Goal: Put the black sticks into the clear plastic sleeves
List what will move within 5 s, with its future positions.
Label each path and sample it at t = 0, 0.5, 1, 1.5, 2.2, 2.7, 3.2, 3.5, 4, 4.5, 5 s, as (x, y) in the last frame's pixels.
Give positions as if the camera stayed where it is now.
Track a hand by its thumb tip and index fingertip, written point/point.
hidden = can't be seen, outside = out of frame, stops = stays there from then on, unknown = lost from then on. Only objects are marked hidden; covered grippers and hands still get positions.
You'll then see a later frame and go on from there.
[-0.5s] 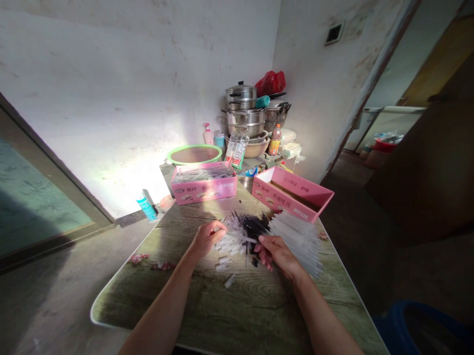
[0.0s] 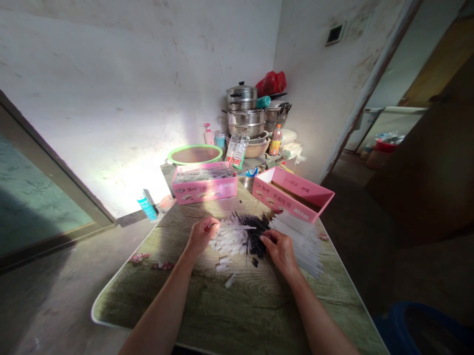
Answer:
translucent plastic pen tube: (236, 227) (242, 232) (221, 220) (242, 239) (237, 238) (237, 239) (280, 229) (303, 227) hidden hidden hidden
left hand: (218, 226)/(220, 229) (220, 227)/(221, 229) (212, 220)/(213, 221) (228, 232)/(232, 231) (226, 226)/(222, 234) (224, 229)/(227, 231) (220, 226)/(224, 226) (218, 228)/(221, 224) (204, 248)/(209, 237) (225, 285)/(228, 261) (227, 268)/(238, 251)
right hand: (261, 236)/(261, 239) (262, 235)/(259, 237) (268, 232)/(267, 233) (254, 243)/(250, 253) (247, 249)/(250, 259) (249, 244)/(245, 255) (273, 229)/(270, 229) (298, 226)/(300, 224) (299, 226)/(300, 224) (283, 252)/(280, 245) (277, 274)/(270, 265)

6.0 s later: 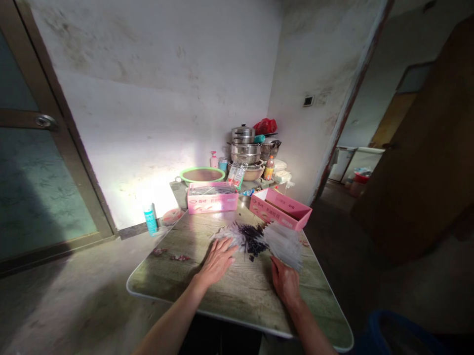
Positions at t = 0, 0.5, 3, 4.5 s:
left hand: (231, 259)/(239, 247) (231, 259)/(239, 246) (235, 221)/(236, 211) (232, 226)/(235, 224)
right hand: (275, 262)/(271, 258) (276, 263)/(272, 259) (276, 252)/(270, 248) (261, 239)/(260, 241)

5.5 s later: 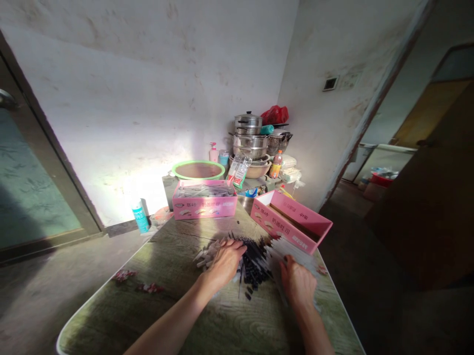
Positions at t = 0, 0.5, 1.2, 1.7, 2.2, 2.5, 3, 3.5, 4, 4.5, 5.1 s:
clear plastic pen sleeve: hidden (272, 250) (271, 259) (271, 258) (277, 255) (281, 253) (279, 255) (250, 272) (271, 263) (274, 260) (271, 263)
thin black refill stick: hidden (234, 239) (237, 242) (237, 243) (247, 254) (254, 257) (258, 265) hidden hidden hidden hidden
left hand: (239, 255)/(249, 251) (241, 256)/(247, 258) (245, 255)/(250, 255) (241, 256)/(248, 254) (251, 266)/(251, 262) (251, 264)/(255, 267) (253, 268)/(256, 273) (233, 241)/(245, 249) (247, 266)/(252, 268) (256, 278)/(254, 277) (248, 257)/(252, 252)
right hand: (284, 264)/(286, 265) (273, 259)/(274, 260) (273, 258)/(272, 268) (274, 258)/(272, 267) (279, 256)/(277, 265) (283, 254)/(279, 262) (281, 254)/(279, 263) (251, 270)/(251, 270) (276, 262)/(272, 260) (277, 260)/(274, 261) (273, 262)/(271, 261)

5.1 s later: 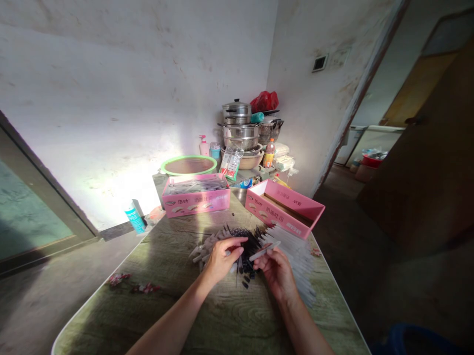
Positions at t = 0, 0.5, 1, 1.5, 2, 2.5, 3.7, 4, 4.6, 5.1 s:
left hand: (242, 248)/(246, 243) (243, 247)/(242, 247) (244, 251)/(243, 249) (246, 251)/(243, 250) (243, 247)/(238, 258) (241, 246)/(241, 250) (243, 249)/(240, 258) (241, 245)/(240, 254) (244, 252)/(241, 257) (244, 252)/(241, 253)

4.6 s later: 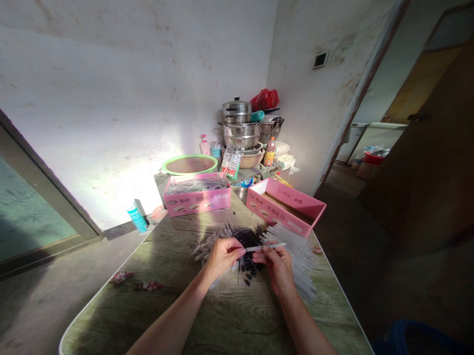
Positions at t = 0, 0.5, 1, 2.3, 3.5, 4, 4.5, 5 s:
clear plastic pen sleeve: (264, 247) (265, 246) (264, 246) (256, 254) (242, 253) stops
left hand: (246, 250)/(242, 255) (245, 250)/(243, 251) (247, 255)/(245, 256) (202, 231)/(203, 228) (232, 239)/(232, 237) stops
right hand: (264, 247)/(265, 245) (263, 247)/(265, 246) (263, 247)/(263, 249) (255, 252)/(252, 255) (248, 262)/(244, 266) (247, 262)/(243, 268) (247, 260)/(248, 274) (249, 257)/(245, 269)

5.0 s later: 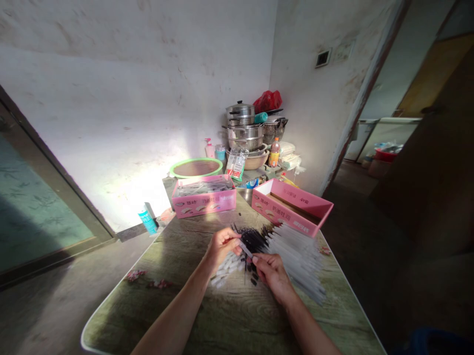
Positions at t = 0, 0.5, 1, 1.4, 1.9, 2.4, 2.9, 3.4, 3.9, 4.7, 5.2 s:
clear plastic pen sleeve: (247, 251) (247, 252) (246, 250) (243, 249) (172, 224) (178, 233) (187, 234) stops
clear plastic pen sleeve: hidden hidden hidden hidden hidden hidden hidden hidden hidden (277, 241) (275, 253)
left hand: (241, 240)/(240, 239) (241, 241)/(240, 240) (239, 236)/(239, 240) (237, 234)/(233, 245) (178, 221)/(179, 228) (175, 232)/(178, 232) (176, 224)/(177, 221) (206, 225)/(208, 224) (241, 246)/(248, 241) (241, 249)/(245, 252) (240, 243)/(243, 242)
right hand: (254, 256)/(251, 268) (255, 256)/(250, 265) (254, 254)/(248, 263) (254, 254)/(247, 265) (253, 254)/(247, 260) (252, 256)/(247, 264) (271, 246)/(267, 245) (265, 254)/(263, 255) (280, 248)/(281, 248) (276, 245)/(278, 247) (280, 240)/(280, 245)

